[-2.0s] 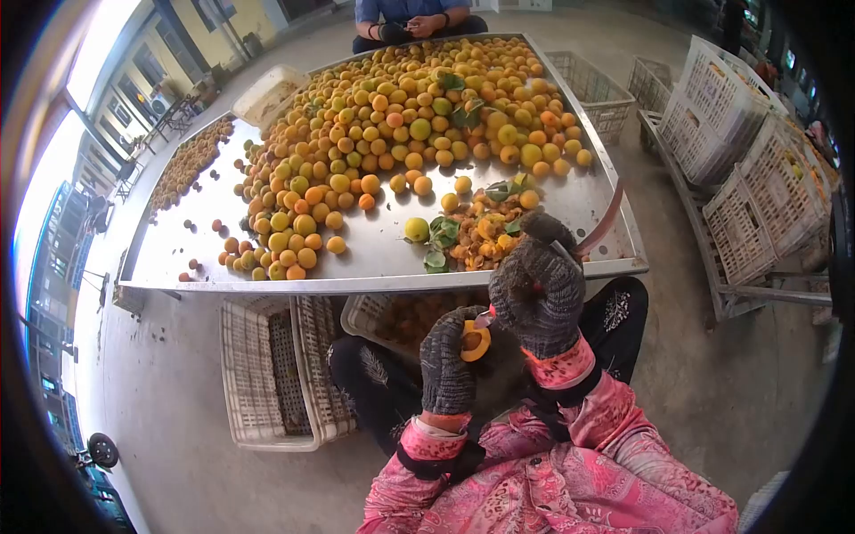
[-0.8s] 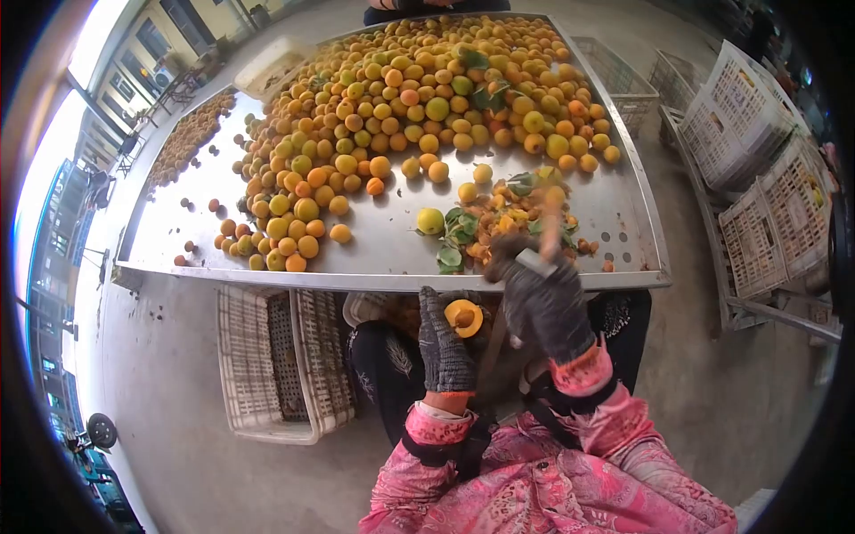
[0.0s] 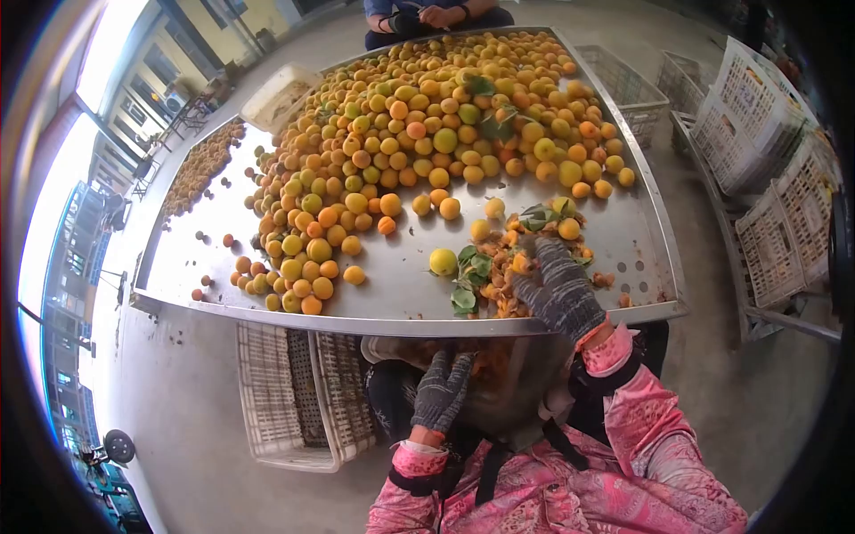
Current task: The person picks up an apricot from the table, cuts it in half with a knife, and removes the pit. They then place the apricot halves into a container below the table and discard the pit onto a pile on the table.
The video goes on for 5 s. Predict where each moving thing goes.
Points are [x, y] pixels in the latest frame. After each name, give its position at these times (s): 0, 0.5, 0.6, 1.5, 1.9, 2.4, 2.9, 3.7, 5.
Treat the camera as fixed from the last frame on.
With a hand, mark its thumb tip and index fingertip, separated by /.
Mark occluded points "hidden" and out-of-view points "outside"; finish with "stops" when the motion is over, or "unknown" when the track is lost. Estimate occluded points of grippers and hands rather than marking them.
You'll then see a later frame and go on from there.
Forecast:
curved knife: [530, 254] [558, 261] [560, 257] [535, 289] [510, 310] [495, 332] [494, 342] [500, 339] [505, 345]
yellow-orange apricot: [450, 208] [450, 208] [450, 208] [490, 277] [484, 304] [464, 316] [475, 337] [483, 340] [485, 343]
left hand: [459, 361]/[455, 354] [444, 235]/[437, 237] [449, 222]/[435, 219] [483, 287]/[474, 250] [497, 327]/[477, 282] [468, 329]/[465, 297] [475, 353]/[471, 317] [484, 347]/[482, 322] [481, 352]/[481, 332]
right hand: [519, 279]/[530, 241] [558, 293]/[561, 270] [556, 292]/[560, 266] [542, 334]/[543, 305] [515, 363]/[509, 334] [506, 377]/[499, 349] [511, 388]/[502, 359] [519, 391]/[506, 361] [534, 385]/[508, 357]

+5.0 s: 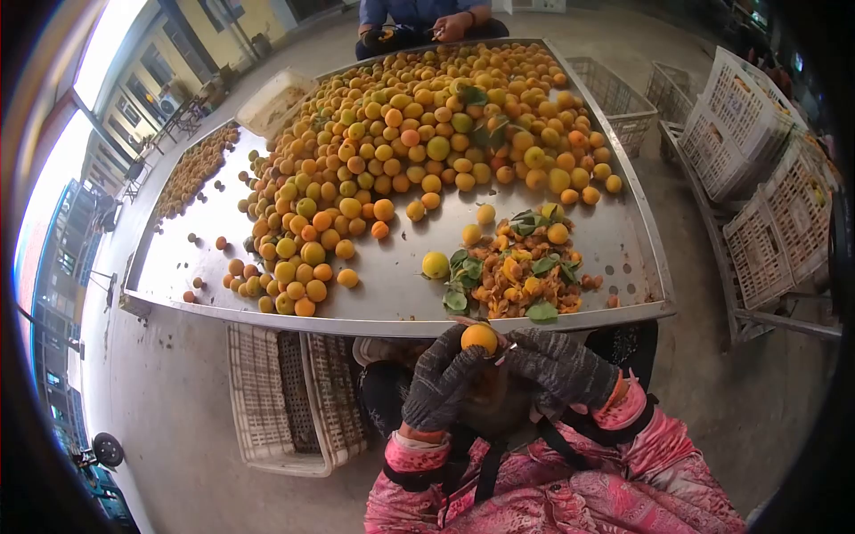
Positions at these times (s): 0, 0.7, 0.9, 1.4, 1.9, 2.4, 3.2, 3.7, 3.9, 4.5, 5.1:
curved knife: [498, 340] [479, 329] [485, 330] [488, 335] [479, 338] [503, 346] [510, 349] [513, 338] [528, 328] [491, 365] [494, 363]
yellow-orange apricot: [478, 340] [473, 340] [484, 342] [479, 335] [472, 345] [487, 368] [484, 365] [466, 362] [469, 351] [466, 354] [475, 365]
left hand: [475, 348]/[474, 329] [487, 337]/[487, 328] [494, 344]/[493, 335] [475, 339]/[483, 329] [479, 345]/[488, 339] [483, 373]/[498, 358] [467, 364]/[474, 355] [460, 359]/[460, 336] [456, 358]/[465, 336] [453, 366]/[468, 350] [470, 371]/[475, 354]
right hand: [527, 380]/[501, 352] [516, 387]/[499, 353] [524, 396]/[502, 360] [504, 385]/[491, 362] [502, 402]/[485, 372] [501, 392]/[496, 347] [494, 393]/[499, 356] [527, 375]/[524, 348] [536, 374]/[531, 349] [504, 399]/[498, 381] [521, 404]/[504, 382]

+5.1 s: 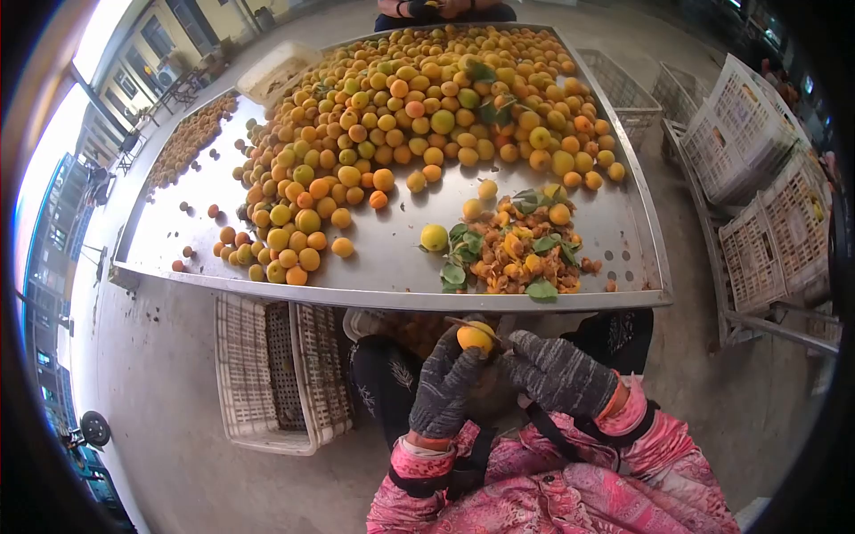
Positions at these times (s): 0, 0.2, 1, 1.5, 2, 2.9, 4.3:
yellow-orange apricot: [476, 339] [472, 326] [480, 330] [480, 333] [486, 337] [494, 329] [479, 336]
left hand: [471, 345]/[476, 329] [475, 336]/[474, 319] [485, 338]/[478, 317] [490, 347]/[481, 319] [491, 352]/[482, 322] [502, 347]/[492, 318] [490, 334]/[491, 330]
right hand: [520, 383]/[504, 359] [499, 379]/[487, 354] [509, 379]/[497, 349] [524, 393]/[504, 364] [519, 381]/[508, 362] [515, 389]/[503, 365] [502, 373]/[500, 345]

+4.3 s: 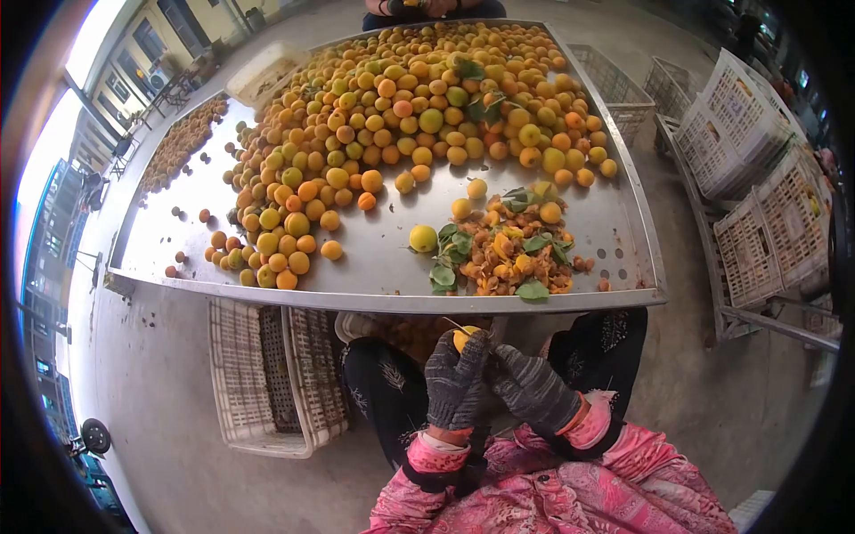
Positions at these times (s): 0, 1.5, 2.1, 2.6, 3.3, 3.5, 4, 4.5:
curved knife: [474, 339] [486, 340] [483, 345] [478, 348] [479, 352] [482, 349] [494, 343] [502, 326]
yellow-orange apricot: [468, 339] [470, 340] [473, 346] [468, 340] [475, 350] [469, 343] [477, 365] [456, 353]
left hand: [479, 338]/[480, 333] [468, 343]/[472, 327] [482, 352]/[482, 337] [471, 344]/[473, 326] [486, 354]/[480, 334] [476, 344]/[470, 325] [461, 361]/[480, 356] [441, 349]/[467, 338]
right hand: [492, 376]/[490, 348] [496, 377]/[482, 360] [508, 407]/[484, 380] [489, 384]/[479, 360] [507, 411]/[486, 385] [493, 400]/[479, 379] [487, 388]/[483, 346] [495, 366]/[503, 333]

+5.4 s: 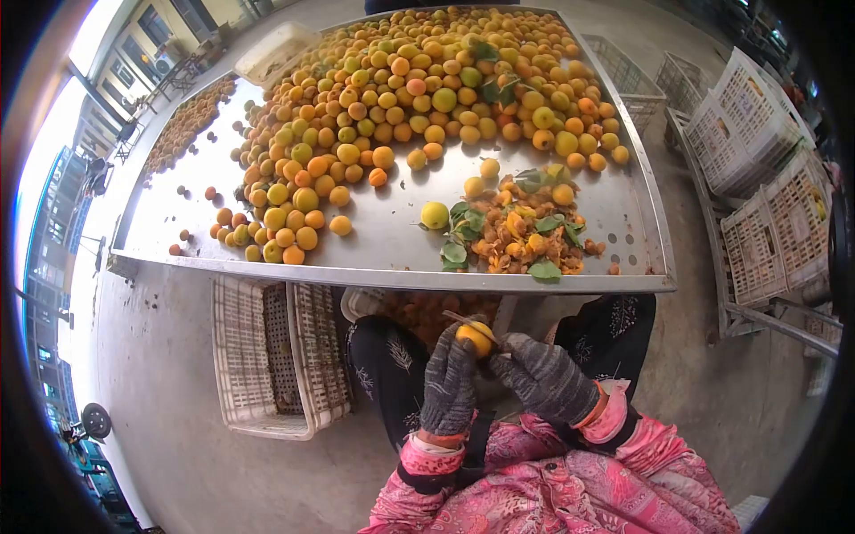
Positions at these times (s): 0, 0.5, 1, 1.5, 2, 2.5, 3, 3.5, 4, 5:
curved knife: [489, 338] [480, 334] [483, 335] [481, 335] [480, 336] [503, 331] [513, 312] [506, 319] [620, 260] [631, 274]
yellow-orange apricot: [474, 339] [473, 331] [476, 335] [475, 335] [473, 332] [491, 353] [489, 337] [492, 333] [502, 346] [529, 347]
left hand: [467, 342]/[475, 322] [476, 333]/[475, 318] [482, 337]/[482, 320] [482, 335]/[484, 327] [476, 335]/[479, 316] [475, 354]/[490, 350] [447, 341]/[444, 325] [480, 338]/[487, 325] [494, 339]/[507, 324] [510, 334]/[532, 323]
right hand: [504, 375]/[498, 354] [498, 368]/[494, 336] [497, 389]/[482, 368] [497, 370]/[496, 342] [491, 371]/[483, 357] [494, 375]/[484, 335] [501, 336]/[489, 318] [495, 341]/[488, 316] [578, 288]/[573, 267] [580, 273]/[586, 259]

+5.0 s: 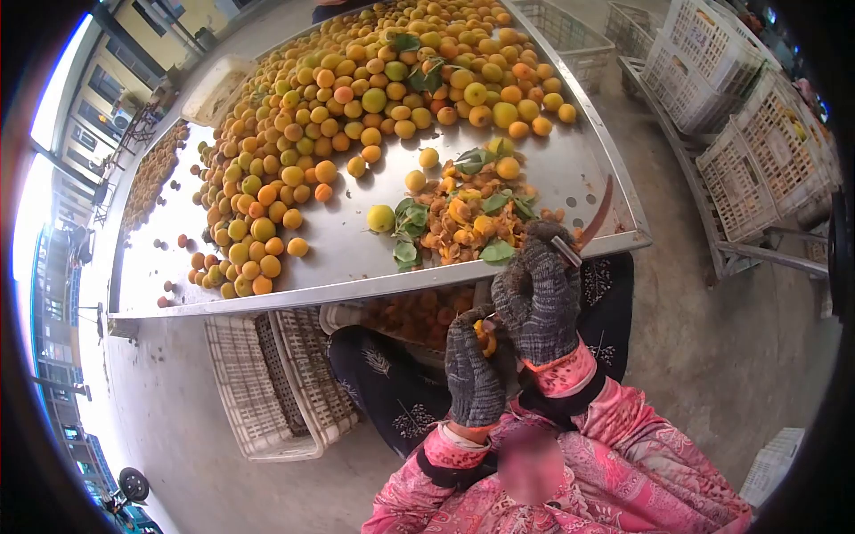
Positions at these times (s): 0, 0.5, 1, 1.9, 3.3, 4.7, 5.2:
curved knife: [578, 243] [523, 276] [516, 239] [556, 257] [447, 313] [483, 237] [479, 246]
yellow-orange apricot: [484, 338] [488, 352] [483, 347] [464, 345] [420, 347] hidden hidden
apricot with leafy twig: [508, 168] [508, 168] [508, 168] [508, 168] [508, 168] [449, 266] [459, 293]
left hand: [460, 328]/[485, 312] [478, 337]/[489, 322] [468, 331]/[481, 321] [439, 338]/[465, 337] [407, 334]/[423, 328] [427, 283]/[441, 268] [464, 311]/[445, 280]
right hand: [518, 253]/[523, 236] [463, 310]/[461, 290] [496, 253]/[489, 240] [503, 272]/[505, 256] [437, 335]/[437, 310] [457, 290]/[444, 235] [473, 296]/[468, 270]

